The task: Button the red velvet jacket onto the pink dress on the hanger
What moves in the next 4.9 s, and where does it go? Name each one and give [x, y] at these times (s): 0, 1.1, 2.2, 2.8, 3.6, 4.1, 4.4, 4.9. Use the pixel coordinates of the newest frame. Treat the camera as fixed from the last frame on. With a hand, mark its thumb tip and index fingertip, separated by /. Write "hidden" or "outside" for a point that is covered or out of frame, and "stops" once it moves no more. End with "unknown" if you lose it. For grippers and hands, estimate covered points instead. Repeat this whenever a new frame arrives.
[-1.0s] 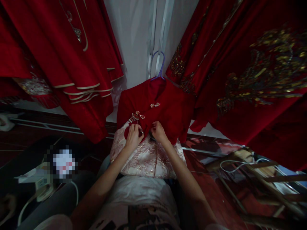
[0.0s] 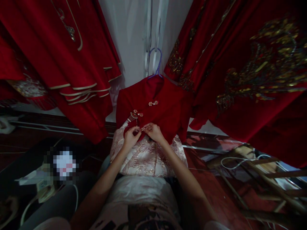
left hand: [140, 131]/[140, 129] [140, 132]/[141, 130] [142, 133]/[139, 129] [141, 115]/[141, 113] [145, 130]/[144, 128] [145, 131]/[144, 130] [146, 130]/[145, 129] [156, 106]/[155, 103]
right hand: [144, 129]/[144, 128] [143, 130]/[144, 128] [148, 126]/[147, 126] [151, 121]/[151, 122] [146, 130]/[147, 127] [144, 131]/[147, 129] [147, 130]/[148, 129] [160, 138]/[155, 135]

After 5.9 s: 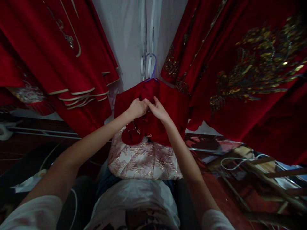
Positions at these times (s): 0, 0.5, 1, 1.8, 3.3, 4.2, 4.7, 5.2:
red velvet jacket: [152, 112] [152, 95] [151, 96] [123, 124] [121, 126] stops
pink brocade dress: [146, 160] [146, 160] [146, 160] [150, 142] [150, 143] [150, 144] [150, 145] [148, 143]
left hand: [146, 107]/[146, 105] [134, 97]/[132, 97] [131, 99]/[132, 98] [127, 98]/[125, 98] [151, 121]/[151, 121] [152, 122]/[152, 121] [152, 117]/[154, 117] [113, 103]/[114, 104]
right hand: [145, 99]/[152, 95] [170, 95]/[178, 93] [182, 88]/[182, 99] [193, 93]/[192, 96] unknown

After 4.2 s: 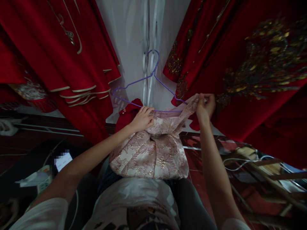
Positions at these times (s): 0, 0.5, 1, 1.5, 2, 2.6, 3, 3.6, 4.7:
red velvet jacket: [127, 116] [127, 116] [127, 116] [127, 116] [127, 116] [127, 116] [127, 116] [127, 116] [117, 113]
left hand: [153, 121]/[153, 120] [154, 116]/[155, 116] [114, 102]/[115, 102] [114, 99]/[116, 100] [113, 100]/[115, 101] [114, 99]/[115, 101] [116, 97]/[118, 98] [131, 87]/[133, 91] [122, 88]/[121, 89]
right hand: [202, 93]/[200, 96] [171, 90]/[170, 90] [175, 86]/[176, 87] [175, 86]/[176, 87] [176, 85]/[176, 87] [175, 85]/[176, 87] [175, 86]/[176, 87] stops

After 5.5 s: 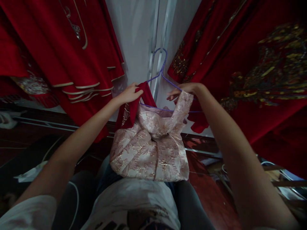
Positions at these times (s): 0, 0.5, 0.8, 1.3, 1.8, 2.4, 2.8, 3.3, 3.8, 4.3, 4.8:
red velvet jacket: [134, 105] [135, 103] [146, 96] [155, 93] [157, 95] [158, 98] [157, 101] [157, 103] stops
pink brocade dress: [151, 143] [152, 155] stops
left hand: [141, 90]/[142, 92] [139, 91]/[140, 91] [139, 91]/[139, 90] [140, 91]/[140, 90] [141, 94]/[141, 93] [142, 96]/[141, 94] [153, 112]/[152, 106] [150, 116]/[147, 110] [150, 117]/[150, 114] [153, 116]/[153, 114] [153, 117]/[154, 116]
right hand: [167, 96]/[170, 96] [155, 101]/[158, 103] [160, 95]/[164, 92] [194, 93]/[192, 89] [198, 104]/[199, 97] [160, 108]/[162, 106] [156, 110]/[157, 108] [153, 119]/[155, 111] [155, 114]/[154, 111] [156, 114]/[155, 107] [155, 115]/[154, 107]

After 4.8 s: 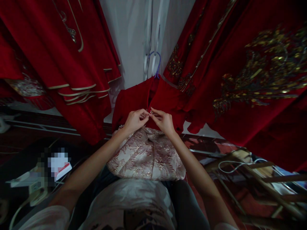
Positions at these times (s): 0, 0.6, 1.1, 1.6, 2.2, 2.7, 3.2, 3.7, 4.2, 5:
left hand: [148, 117]/[150, 116] [148, 116]/[149, 117] [150, 116]/[150, 115] [149, 116]/[149, 116] [150, 116]/[150, 112] [155, 128]/[155, 125] [148, 120]/[148, 119] [137, 120]/[136, 115] [140, 121]/[140, 114] [141, 119]/[141, 116]
right hand: [151, 115]/[150, 108] [151, 115]/[151, 108] [152, 115]/[151, 108] [152, 115]/[151, 108] [152, 119]/[156, 104] [160, 120]/[161, 113] [148, 127]/[152, 121] [145, 126]/[148, 124] [145, 117]/[144, 114] [144, 117]/[145, 115]

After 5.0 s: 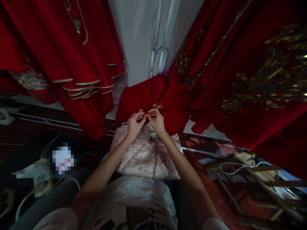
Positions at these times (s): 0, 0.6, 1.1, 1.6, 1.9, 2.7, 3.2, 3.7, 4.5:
left hand: [145, 117]/[145, 114] [143, 118]/[143, 115] [139, 127]/[135, 119] [133, 123]/[133, 120] [138, 127]/[138, 120] [147, 133]/[148, 133] [146, 135]/[145, 128] [142, 135]/[143, 129] [139, 130]/[138, 129]
right hand: [148, 115]/[149, 113] [148, 115]/[147, 114] [153, 129]/[154, 120] [156, 130]/[157, 126] [157, 131]/[157, 130] [153, 129]/[153, 118] [153, 136]/[150, 125] [151, 134]/[146, 128] [145, 133]/[145, 130]

